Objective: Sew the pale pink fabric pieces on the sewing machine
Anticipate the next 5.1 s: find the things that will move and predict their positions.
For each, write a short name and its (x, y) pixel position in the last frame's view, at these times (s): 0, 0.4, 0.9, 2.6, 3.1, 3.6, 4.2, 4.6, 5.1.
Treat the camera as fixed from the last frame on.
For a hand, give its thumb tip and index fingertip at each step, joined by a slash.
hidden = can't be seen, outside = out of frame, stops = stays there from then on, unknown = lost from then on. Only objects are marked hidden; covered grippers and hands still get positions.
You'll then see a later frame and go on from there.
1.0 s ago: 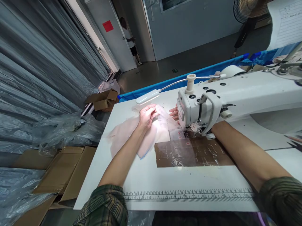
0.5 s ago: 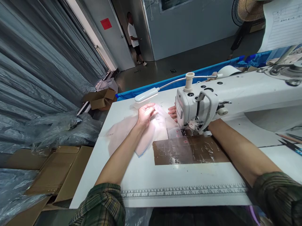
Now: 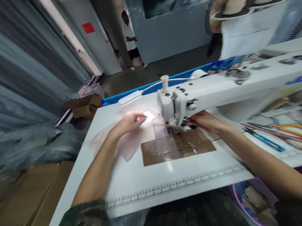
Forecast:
sheer pale pink fabric piece: (165, 143) (165, 143) (165, 143) (165, 143) (167, 144) (169, 144) stops
pale pink fabric panel: (147, 118) (138, 113) stops
round stitch length dial: hidden outside (299, 93) outside hidden hidden hidden hidden hidden
left hand: (147, 124)/(148, 124) (257, 143)/(285, 126) (243, 121)/(260, 120) (233, 178)/(242, 166) (163, 164)/(166, 154) (171, 160)/(172, 158) (169, 155)/(170, 154) (170, 157)/(171, 156) (170, 157)/(173, 157)

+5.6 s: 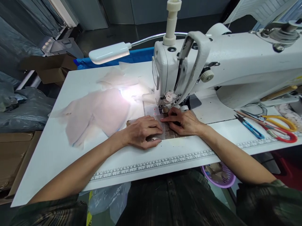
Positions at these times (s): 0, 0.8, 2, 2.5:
sheer pale pink fabric piece: (161, 124) (158, 117) (159, 118) (153, 112)
left hand: (160, 140)/(163, 136) (160, 132)/(160, 130) (160, 134)/(161, 131) (158, 131)/(162, 124)

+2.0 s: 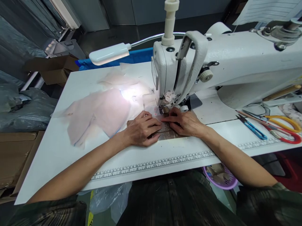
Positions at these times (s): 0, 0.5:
sheer pale pink fabric piece: (159, 119) (154, 112)
left hand: (160, 134)/(161, 131) (158, 132)/(163, 124)

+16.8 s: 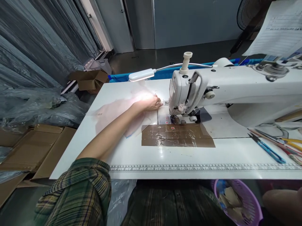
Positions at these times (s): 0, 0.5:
left hand: (160, 107)/(159, 106) (160, 98)/(163, 96)

